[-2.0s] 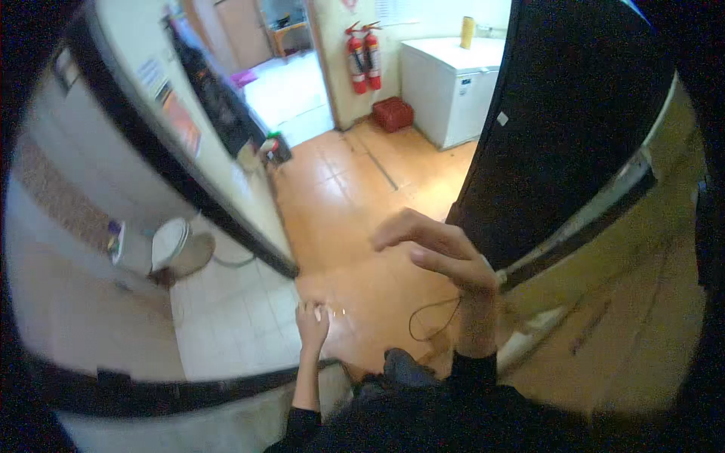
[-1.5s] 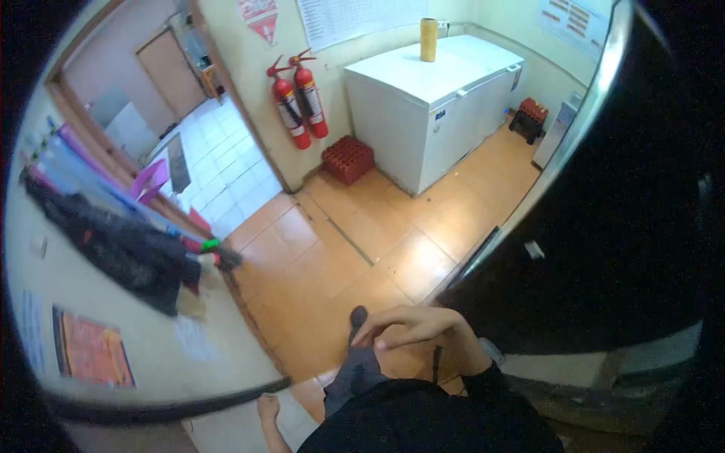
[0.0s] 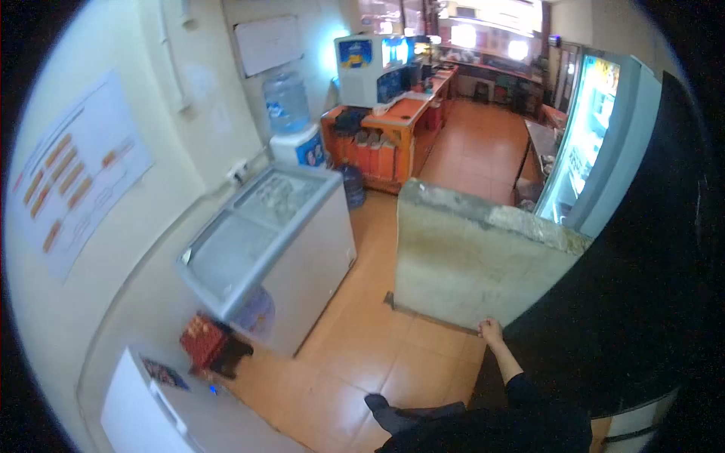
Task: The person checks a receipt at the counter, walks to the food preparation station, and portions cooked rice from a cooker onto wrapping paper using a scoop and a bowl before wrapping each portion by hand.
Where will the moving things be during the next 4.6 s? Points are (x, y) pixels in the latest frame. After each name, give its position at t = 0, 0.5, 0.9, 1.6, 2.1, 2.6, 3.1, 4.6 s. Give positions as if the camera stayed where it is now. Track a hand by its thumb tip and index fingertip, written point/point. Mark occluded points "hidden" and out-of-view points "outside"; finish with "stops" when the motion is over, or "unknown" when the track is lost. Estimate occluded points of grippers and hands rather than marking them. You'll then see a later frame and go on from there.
small blue bowl: hidden hidden (428, 94) (428, 94) (428, 94) (428, 94) (455, 86) (550, 111)
left hand: (280, 437)/(255, 433) (294, 304)/(289, 296) (345, 184)/(343, 182) (400, 141)/(398, 143) (442, 117)/(441, 119) (447, 102)/(444, 101) (456, 82)/(453, 85) (547, 108)/(553, 109)
right hand: (479, 318)/(474, 322) (471, 192)/(477, 199) (464, 199)/(465, 209) (442, 169)/(442, 175) (501, 164)/(501, 168) (503, 123)/(502, 126) (518, 127)/(518, 130) (575, 104)/(576, 104)

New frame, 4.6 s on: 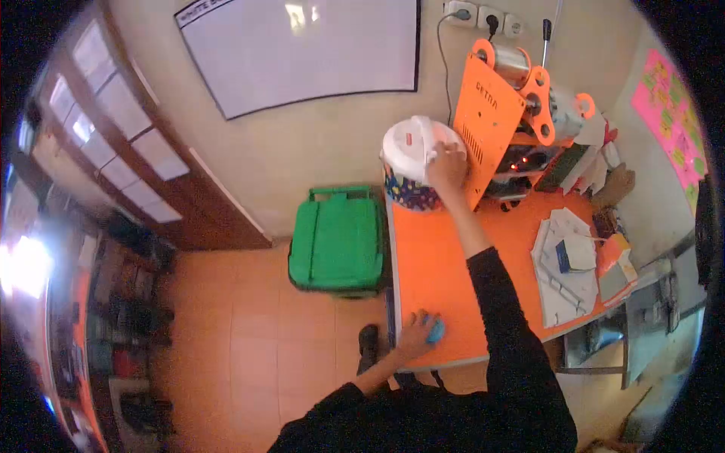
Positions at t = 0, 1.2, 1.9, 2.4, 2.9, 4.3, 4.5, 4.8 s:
small blue bowl: (432, 331) (432, 316) stops
pale pink rice paddle: hidden (443, 119) (425, 166) (428, 104) (403, 64) (407, 46) (434, 82) (480, 162)
white rice cooker lid: (421, 147) (418, 151) (425, 164) (425, 136) (427, 93) (423, 84) stops
pink printed wrapping paper: hidden (376, 120) (421, 148) (411, 134) (313, 180) (442, 286) stops
left hand: (436, 346)/(433, 316) (429, 126)/(422, 139) (400, 158)/(399, 146) (383, 145)/(382, 141) (309, 204)/(307, 203) (419, 75)/(412, 53) (417, 68)/(411, 51) (414, 67)/(414, 57)
right hand: (435, 159)/(439, 151) (433, 141)/(449, 129) (429, 169)/(433, 144) (426, 109)/(430, 106) (407, 66)/(420, 65) (415, 47)/(419, 48) (442, 30)/(452, 29) (489, 178)/(496, 188)

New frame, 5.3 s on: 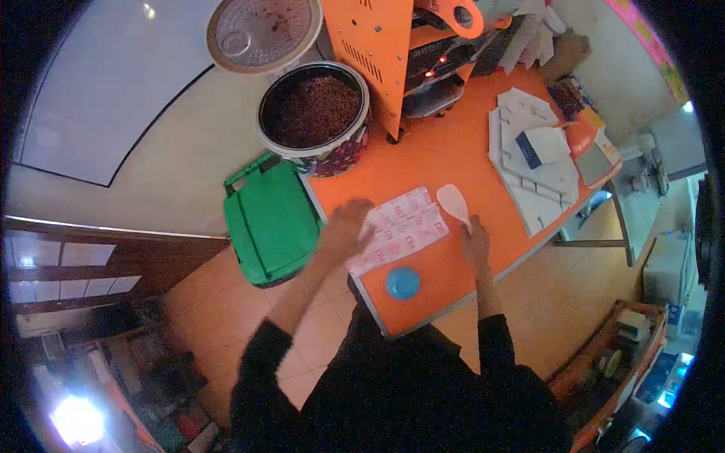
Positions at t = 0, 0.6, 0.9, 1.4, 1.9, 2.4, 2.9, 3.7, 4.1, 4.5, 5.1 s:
small blue bowl: (402, 283) (402, 283) (402, 283) (374, 268) (346, 286) (401, 259) (396, 255) (396, 255) (396, 255) (396, 255) hidden
pale pink rice paddle: (457, 208) (404, 280) (444, 299) (403, 214) (419, 235) (431, 212) (318, 70) (298, 94) (300, 90) (305, 89) hidden
pink printed wrapping paper: (399, 230) (409, 216) (397, 230) (395, 240) (395, 240) (395, 240) (395, 240) (395, 240) (395, 240) (395, 240) hidden
left hand: (369, 223)/(364, 198) (377, 226)/(383, 214) (370, 256)/(379, 244) (384, 270)/(358, 254) (364, 286)/(337, 275) (410, 271)/(395, 243) (374, 221)/(324, 199) (322, 163)/(257, 152) (322, 166)/(258, 156) (314, 164)/(254, 158) (313, 195)/(289, 191)
right hand: (464, 224)/(469, 222) (407, 301)/(416, 275) (448, 305)/(454, 296) (416, 226)/(427, 204) (422, 250)/(442, 230) (440, 224)/(442, 224) (320, 77)/(321, 71) (302, 98)/(307, 92) (312, 91)/(306, 83) (305, 93)/(314, 86) (238, 192)/(228, 185)

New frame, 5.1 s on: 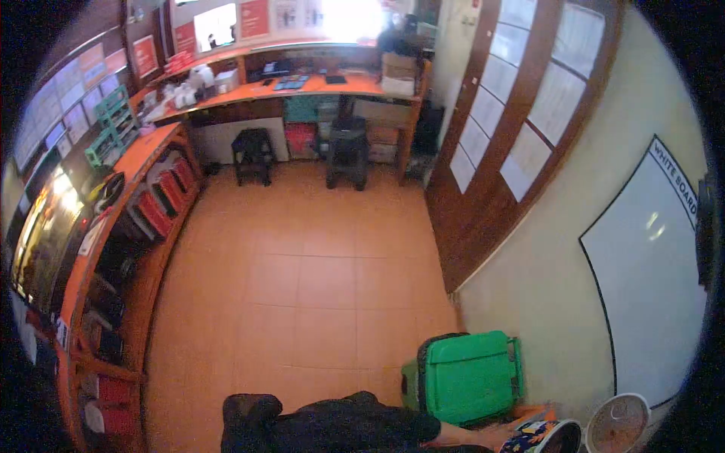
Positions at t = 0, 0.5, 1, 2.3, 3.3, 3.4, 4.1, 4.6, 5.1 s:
long white paper receipt: hidden hidden hidden (190, 54) (187, 52) (188, 53) (184, 59) (181, 73) (180, 70)
plastic bag of boxed food with attached receipt: hidden (203, 80) (203, 80) (203, 80) (203, 80) (203, 80) (203, 75) (198, 72) (196, 56)
left hand: (504, 452)/(515, 436) (295, 392)/(299, 388) (186, 316)/(195, 322) (167, 142)/(173, 148) (189, 56)/(185, 54) (191, 56)/(187, 52) (187, 67)/(185, 62) (183, 79)/(180, 76) (183, 77)/(181, 73)
right hand: (544, 416)/(551, 406) (466, 390)/(473, 380) (314, 308)/(318, 310) (206, 61)/(206, 62) (193, 61)/(190, 60) (194, 63)/(192, 62) (197, 70)/(199, 73) (194, 65)/(197, 66) (195, 41)/(196, 41)

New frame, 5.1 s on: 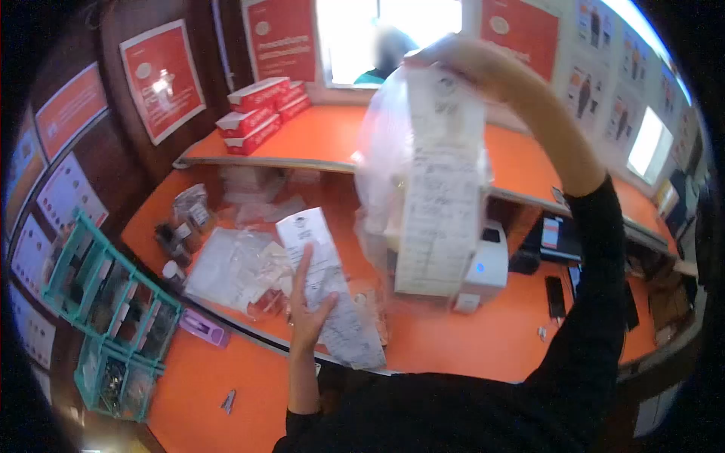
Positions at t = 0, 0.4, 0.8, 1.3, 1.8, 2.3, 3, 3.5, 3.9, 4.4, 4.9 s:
long white paper receipt: (328, 290) (311, 262) (302, 268) (296, 260) (327, 226) (427, 224) (448, 233) (452, 252) (414, 301) (436, 321) hidden
plastic bag of boxed food with attached receipt: (425, 187) (435, 112) (396, 87) (393, 90) (373, 94) (399, 104) (399, 104) hidden hidden hidden hidden
left hand: (339, 298)/(312, 249) (336, 271)/(286, 221) (321, 280)/(281, 246) (312, 271)/(284, 247) (343, 251)/(291, 219) (425, 298)/(391, 250) (435, 324)/(428, 295) (438, 319)/(434, 295) (395, 308)/(403, 305) (424, 303)/(437, 308) (407, 303)/(433, 301)
right hand: (415, 65)/(412, 71) outside outside (387, 16)/(393, 13) (369, 104)/(375, 79) (425, 168)/(422, 155) (453, 166)/(444, 156) (457, 216)/(446, 191) (410, 341)/(402, 329) (439, 306)/(437, 299) (422, 324)/(425, 325)

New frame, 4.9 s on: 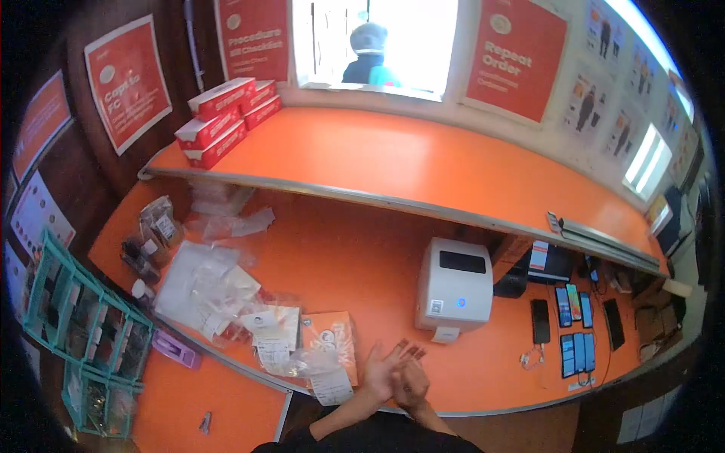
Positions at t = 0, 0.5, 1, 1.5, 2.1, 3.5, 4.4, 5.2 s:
left hand: (379, 343)/(407, 343) (373, 391)/(394, 393) outside unknown
right hand: (393, 373)/(397, 373) (378, 394)/(378, 387) outside unknown

